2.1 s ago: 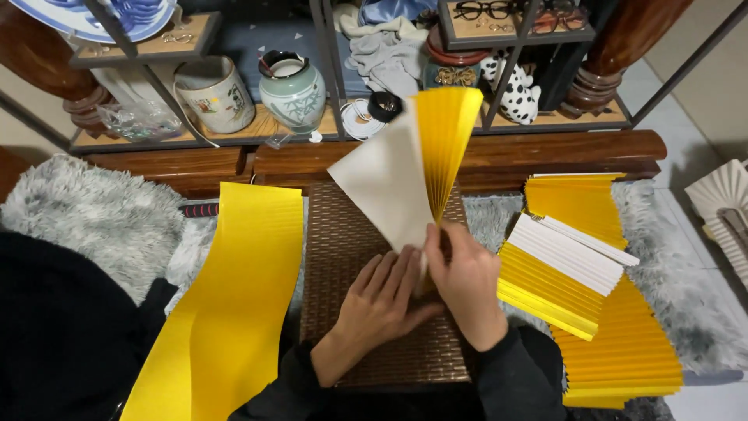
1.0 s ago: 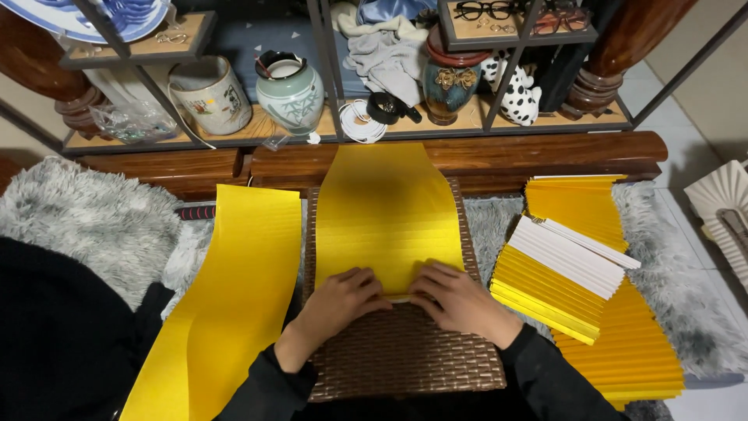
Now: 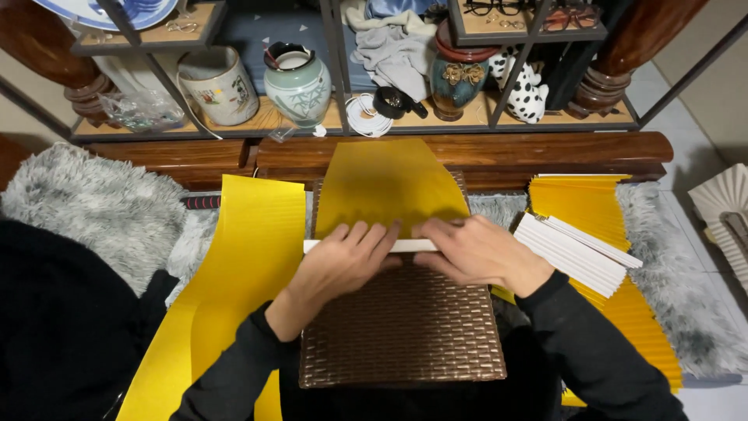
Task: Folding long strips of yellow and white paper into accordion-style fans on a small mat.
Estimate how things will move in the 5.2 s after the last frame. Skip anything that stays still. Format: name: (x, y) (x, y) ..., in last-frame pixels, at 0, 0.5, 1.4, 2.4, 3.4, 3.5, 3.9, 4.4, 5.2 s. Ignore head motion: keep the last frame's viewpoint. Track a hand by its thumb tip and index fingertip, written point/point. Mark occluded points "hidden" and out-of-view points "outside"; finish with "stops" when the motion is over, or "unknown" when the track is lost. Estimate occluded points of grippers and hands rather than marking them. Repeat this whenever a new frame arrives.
partly pleated yellow and white paper strip: (389, 201) (388, 200) (373, 200) (369, 202) (398, 197) (404, 197) (397, 195) (394, 199) (418, 175)
left hand: (398, 261)/(393, 227) (395, 245)/(383, 231) (417, 242)/(413, 233) (420, 243)/(427, 233) (407, 244)/(405, 231) (398, 246)/(395, 235) (387, 252)/(385, 238) (381, 260)/(378, 249) (398, 257)/(399, 240)
right hand: (418, 249)/(422, 241) (418, 241)/(430, 237) (441, 244)/(433, 233) (445, 242)/(434, 237) (432, 245)/(417, 238) (435, 245)/(421, 237) (420, 249)/(409, 241) (426, 249)/(415, 243) (415, 226)/(443, 231)

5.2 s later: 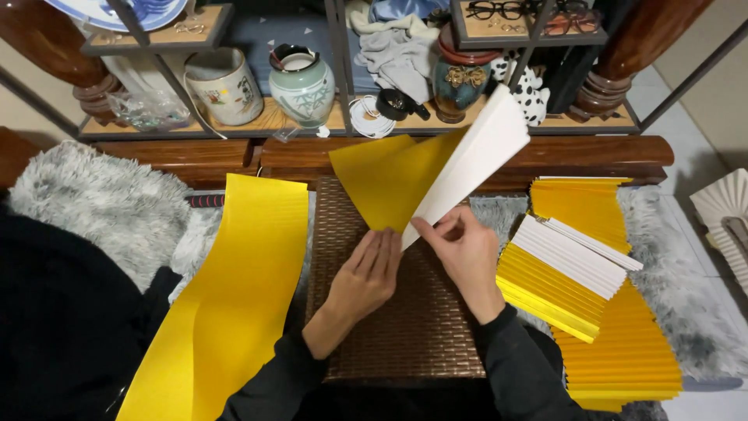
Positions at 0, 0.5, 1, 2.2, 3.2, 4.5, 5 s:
partly pleated yellow and white paper strip: (418, 175) (378, 152) (390, 198) (390, 213) (393, 212) (391, 208) (389, 202)
left hand: (398, 256)/(400, 239) (425, 327)/(434, 317) (401, 299)/(382, 287) (397, 286)/(387, 283) (407, 289)/(396, 278) (397, 284)/(379, 274) (392, 257)/(383, 216)
right hand: (415, 226)/(443, 230) (444, 232)/(436, 224) (423, 290)/(413, 283) (403, 286)/(413, 282) (430, 287)/(424, 277) (408, 278)/(412, 268) (393, 267)/(384, 237)

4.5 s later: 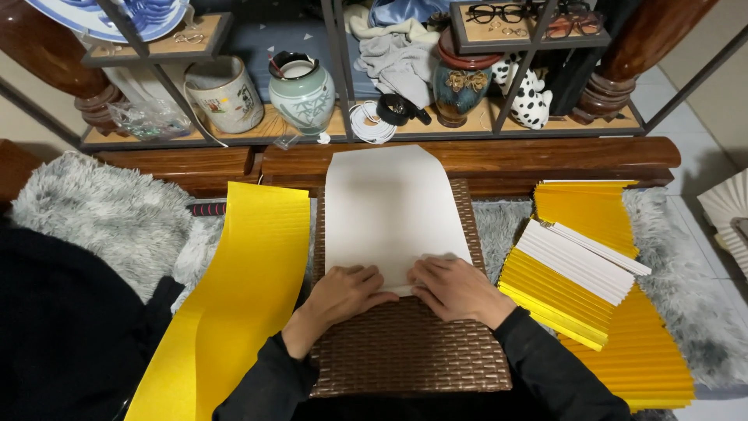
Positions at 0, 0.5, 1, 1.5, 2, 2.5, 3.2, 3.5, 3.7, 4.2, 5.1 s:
partly pleated yellow and white paper strip: (392, 219) (389, 212) (383, 210) (390, 210) (389, 209) (390, 212) (389, 211) (394, 199) (407, 193) (412, 193) (392, 223)
left hand: (398, 296)/(380, 286) (393, 268)/(383, 226) (434, 257)/(429, 210) (440, 279)/(431, 230) (389, 302)/(371, 237) (386, 305)/(369, 240) (382, 285)/(378, 271) (373, 250)/(369, 246) (395, 247)/(389, 237) (418, 265)/(410, 224) (375, 295)/(390, 269)
right hand: (409, 290)/(414, 279) (394, 279)/(384, 248) (405, 279)/(397, 253) (402, 278)/(396, 245) (374, 286)/(364, 236) (355, 311)/(337, 259) (425, 274)/(414, 238) (457, 242)/(471, 226) (406, 255)/(422, 223) (423, 231)/(427, 210) (417, 294)/(401, 289)

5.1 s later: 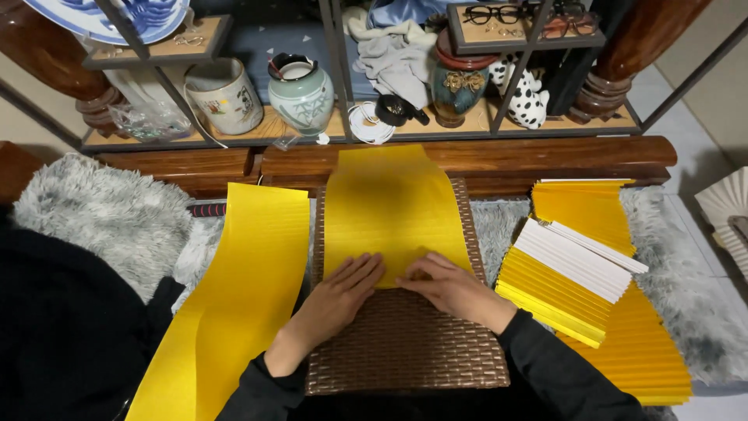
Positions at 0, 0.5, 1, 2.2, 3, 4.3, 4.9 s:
left hand: (375, 290)/(390, 264) (436, 331)/(435, 246) (405, 317)/(397, 246) (385, 289)/(381, 276) (385, 272)/(379, 270) (390, 267)/(375, 261) (387, 271)/(372, 266)
right hand: (416, 289)/(401, 284) (405, 305)/(405, 285) (405, 307)/(389, 270) (429, 290)/(413, 268) (424, 275)/(421, 276) (442, 261)/(438, 260) (423, 266)/(413, 260)

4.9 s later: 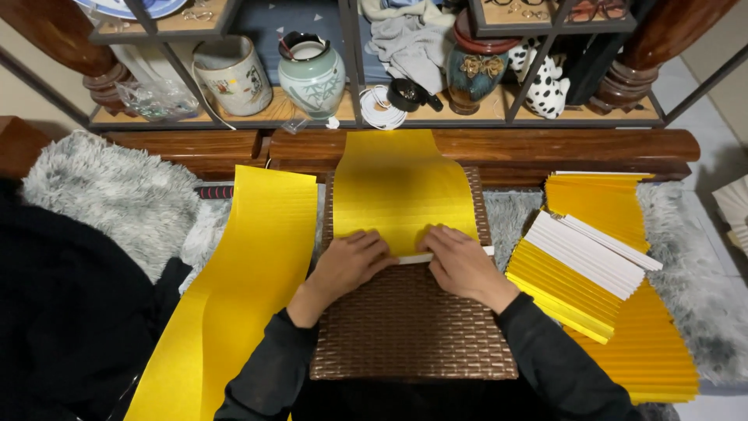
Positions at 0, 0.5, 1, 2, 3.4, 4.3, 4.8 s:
left hand: (399, 263)/(383, 257) (398, 250)/(387, 238) (400, 251)/(388, 237) (404, 251)/(402, 238) (420, 255)/(415, 242) (383, 258)/(381, 246) (380, 275)/(381, 255)
right hand: (434, 259)/(424, 252) (435, 257)/(420, 252) (417, 257)/(420, 250) (415, 247)/(429, 243) (460, 252)/(445, 243) (439, 251)/(424, 242) (418, 269)/(404, 263)

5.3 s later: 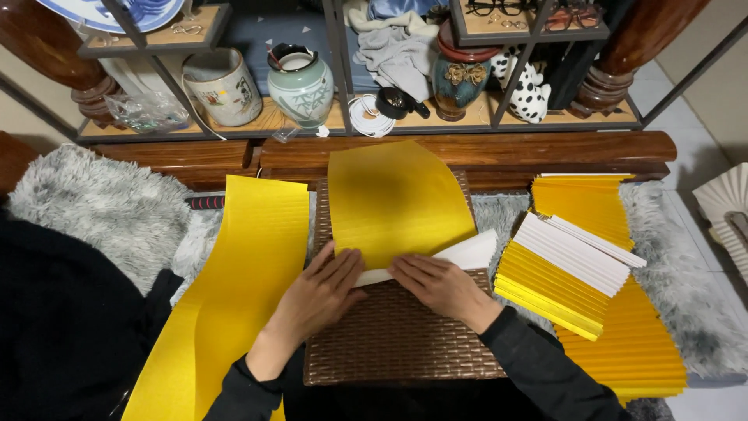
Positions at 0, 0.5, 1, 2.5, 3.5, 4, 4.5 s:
partly pleated yellow and white paper strip: (397, 212) (393, 205) (397, 201) (390, 206) (430, 152) (391, 164) (395, 173)
left hand: (368, 291)/(367, 259) (415, 285)/(408, 231) (410, 295)/(402, 232) (404, 279)/(406, 265) (439, 269)/(425, 233) (405, 277)/(398, 226) (412, 301)/(394, 242)
right hand: (405, 279)/(390, 270) (411, 283)/(385, 269) (351, 267)/(348, 221) (429, 255)/(425, 224) (455, 182)/(449, 181) (405, 268)/(400, 262) (370, 282)/(362, 233)

